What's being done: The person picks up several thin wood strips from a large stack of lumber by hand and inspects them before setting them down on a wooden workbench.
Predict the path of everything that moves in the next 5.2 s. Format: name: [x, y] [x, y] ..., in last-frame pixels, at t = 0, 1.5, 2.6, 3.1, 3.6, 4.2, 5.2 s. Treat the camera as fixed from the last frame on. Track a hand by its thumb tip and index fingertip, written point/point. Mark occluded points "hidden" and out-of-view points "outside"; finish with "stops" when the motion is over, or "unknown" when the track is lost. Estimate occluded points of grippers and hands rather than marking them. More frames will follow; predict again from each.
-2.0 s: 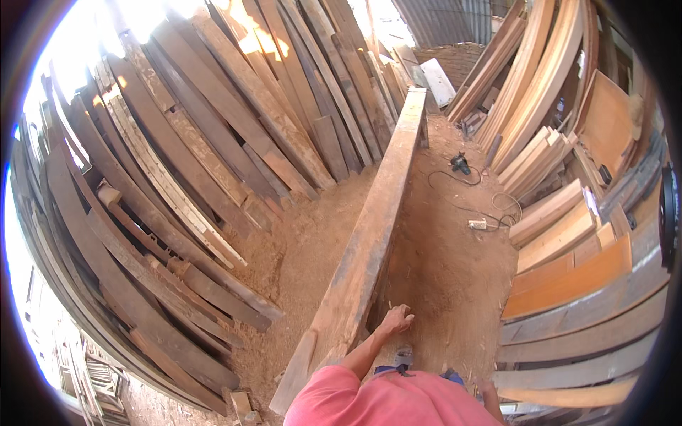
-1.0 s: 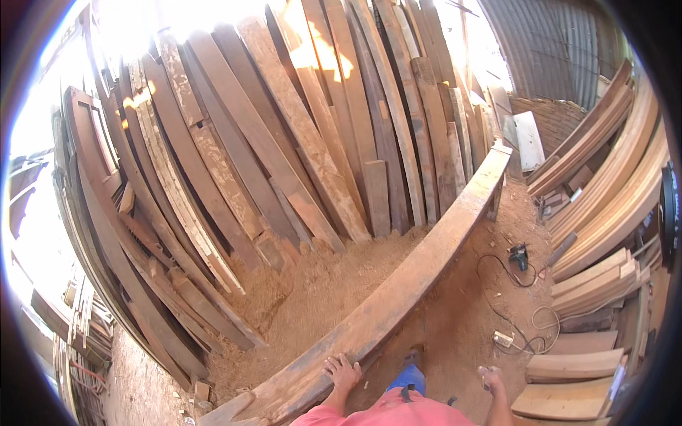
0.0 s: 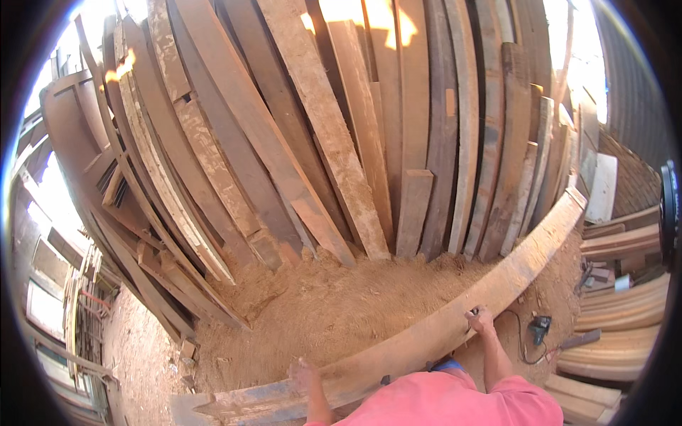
long thick wooden beam: [322, 122] [317, 120] [452, 242] [352, 176] [168, 161] [182, 183] [206, 279]
yellow tape measure: hidden hidden [523, 220] hidden hidden hidden [400, 237]
dark carpenter pencil: [472, 319] [484, 304] [448, 229] [435, 195] [420, 236] hidden [409, 224]
left hand: [310, 359]/[297, 363] [346, 141]/[308, 135] [396, 288]/[380, 227] [327, 276]/[270, 242] [280, 245]/[214, 245] [248, 212]/[203, 219] [305, 299]/[267, 248]
right hand: [468, 315]/[475, 313] [480, 301]/[486, 294] [460, 285]/[444, 226] [439, 240]/[425, 184] [421, 261]/[410, 238] [478, 307]/[477, 288] [409, 233]/[393, 223]

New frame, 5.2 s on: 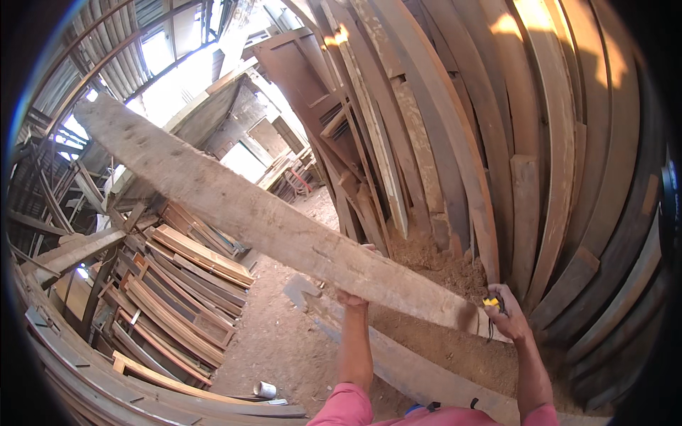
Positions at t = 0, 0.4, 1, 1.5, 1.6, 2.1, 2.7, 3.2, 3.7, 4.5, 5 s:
long thick wooden beam: [298, 243] [356, 302] [381, 282] [408, 225] [406, 220] [484, 158] [506, 123] [499, 122] [466, 110] [450, 113] [458, 166]
yellow tape measure: [492, 305] [539, 281] [490, 328] [507, 324] [506, 321] [537, 298] [534, 369] hidden hidden [518, 415] [519, 419]
dark carpenter pencil: [501, 301] [548, 284] hidden hidden hidden hidden hidden hidden hidden hidden outside
left hand: [342, 283]/[359, 244] [350, 276]/[367, 259] [356, 297]/[373, 246] [373, 288]/[391, 247] [360, 274]/[379, 235] [494, 200]/[480, 171] [515, 170]/[495, 148] [508, 177]/[491, 151] [491, 180]/[464, 161] [480, 188]/[459, 178] [437, 173]/[441, 157]
right hand: [489, 309]/[493, 289] [534, 289]/[537, 271] [476, 337]/[495, 301] [488, 337]/[513, 299] [488, 333]/[514, 294] [530, 298]/[543, 288] [529, 362]/[529, 369] [515, 410]/[528, 405] [511, 414]/[524, 407] [521, 400]/[530, 394] outside

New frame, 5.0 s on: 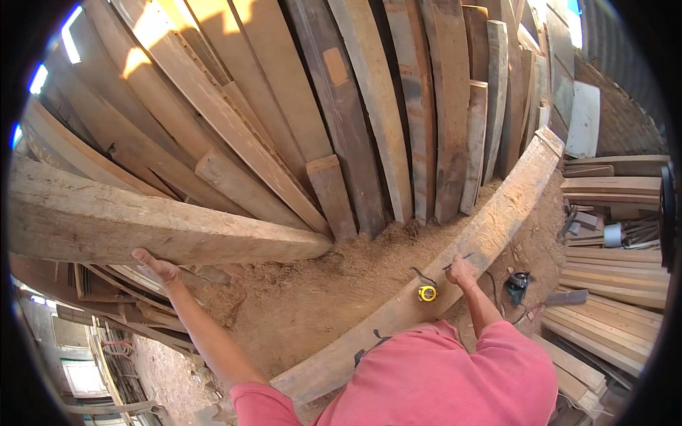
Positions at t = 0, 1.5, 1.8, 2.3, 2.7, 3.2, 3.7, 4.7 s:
long thick wooden beam: [149, 229] [236, 162] [363, 297] [431, 354] [449, 373] [458, 409] [454, 400] [430, 393]
left hand: [135, 254]/[137, 234] [253, 240]/[210, 209] [337, 304]/[307, 270] [361, 325]/[355, 299] [390, 325]/[401, 297] [445, 355]/[445, 347] [443, 348]/[445, 342] [440, 363]/[446, 354]
right hand: [451, 271]/[458, 264] [192, 277]/[197, 160] outside/[575, 345] [555, 411]/[563, 389] [547, 424]/[559, 402] [541, 423]/outside [542, 419]/[542, 421] outside

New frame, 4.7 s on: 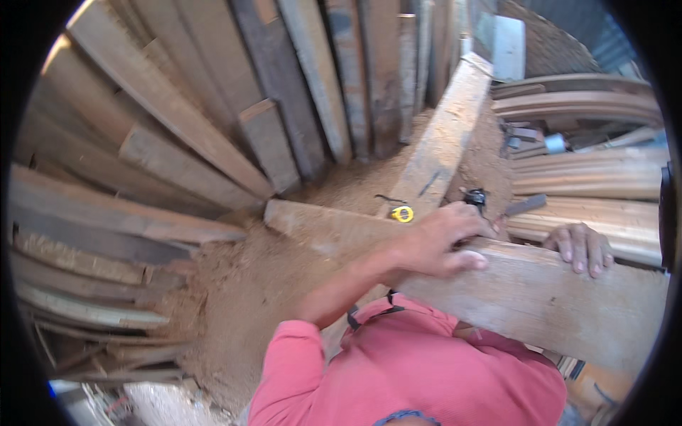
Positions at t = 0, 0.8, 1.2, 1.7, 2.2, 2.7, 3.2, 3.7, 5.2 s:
long thick wooden beam: [490, 285] [505, 297] [514, 293] [571, 250] hidden outside outside outside outside
thin wood splinter strip: hidden hidden hidden hidden hidden [327, 355] [291, 370] [318, 418] outside
left hand: [485, 248]/[484, 237] [467, 245]/[475, 234] [464, 245]/[464, 234] [356, 358]/[236, 209] unknown
right hand: [606, 264]/[608, 265] [595, 277]/[606, 272] [602, 272]/[608, 271] [625, 109]/[583, 25] unknown

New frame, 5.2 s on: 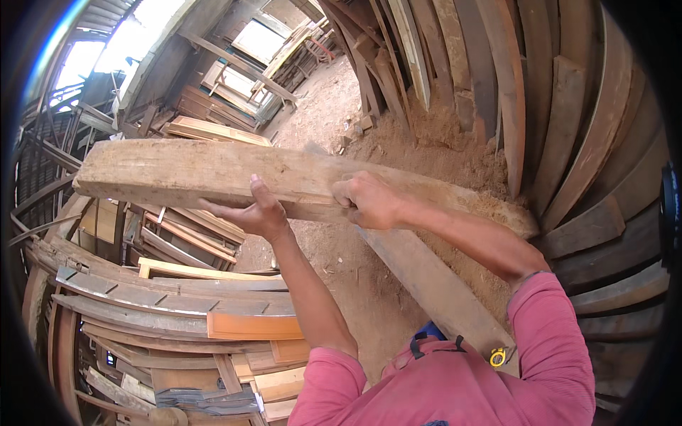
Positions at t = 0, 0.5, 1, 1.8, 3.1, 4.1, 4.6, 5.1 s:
long thick wooden beam: [298, 186] [301, 158] [337, 144] [345, 148] [363, 162] [382, 113] [411, 62] [436, 28]
thin wood splinter strip: [336, 200] [355, 179] [413, 169] [477, 180] [606, 240] [579, 232] [622, 221] [550, 334]
left hand: [252, 180]/[202, 202] [259, 146]/[204, 164] [256, 134]/[252, 119] [289, 116]/[226, 132] [270, 139]/[232, 145] [315, 106]/[300, 75] [357, 40]/[352, 18] [398, 3]/outside
right hand: [353, 209]/[355, 203] [376, 187]/[378, 178] [390, 159]/[392, 149] [444, 144]/[470, 159] [630, 246]/[616, 229] [613, 254]/[629, 242] [599, 203]/[599, 212] [559, 291]/[554, 306]

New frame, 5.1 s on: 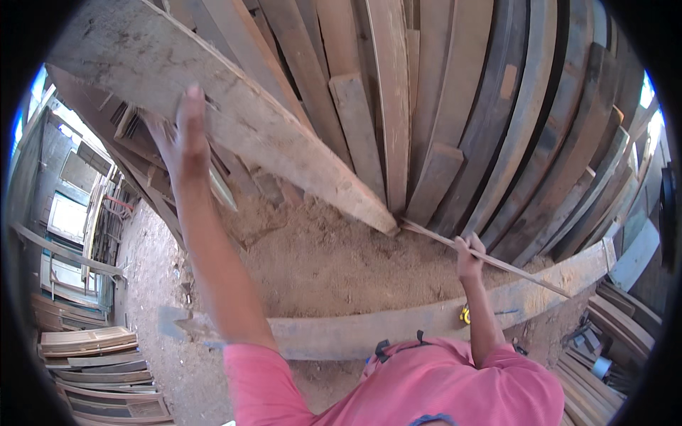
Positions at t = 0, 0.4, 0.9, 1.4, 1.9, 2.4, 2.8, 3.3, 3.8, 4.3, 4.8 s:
long thick wooden beam: [229, 112] [239, 104] [248, 109] [260, 94] [250, 102] [257, 98] [248, 113] [263, 120] [269, 100] [263, 88] [290, 103]
thin wood splinter strip: [485, 258] [487, 241] [468, 257] [462, 277] [437, 272] [455, 256] [457, 281] [455, 295] [430, 265] [435, 300] [418, 269]
left hand: [190, 99]/[144, 88] [236, 76]/[178, 82] [247, 94]/[176, 100] [268, 82]/[193, 81] [275, 95]/[192, 96] [278, 89]/[204, 83] [267, 105]/[186, 96] [296, 121]/[206, 103] [309, 119]/[217, 106] [321, 130]/[232, 97] [306, 115]/[223, 95]
right hand: [458, 234]/[465, 245] [458, 220]/[461, 233] [432, 239]/[434, 234] [453, 270]/[452, 262] [425, 244]/[422, 219] [418, 233]/[421, 242] [421, 249]/[427, 255] [435, 267]/[429, 262] [426, 249]/[412, 247] [433, 309]/[432, 299] [417, 284]/[419, 283]

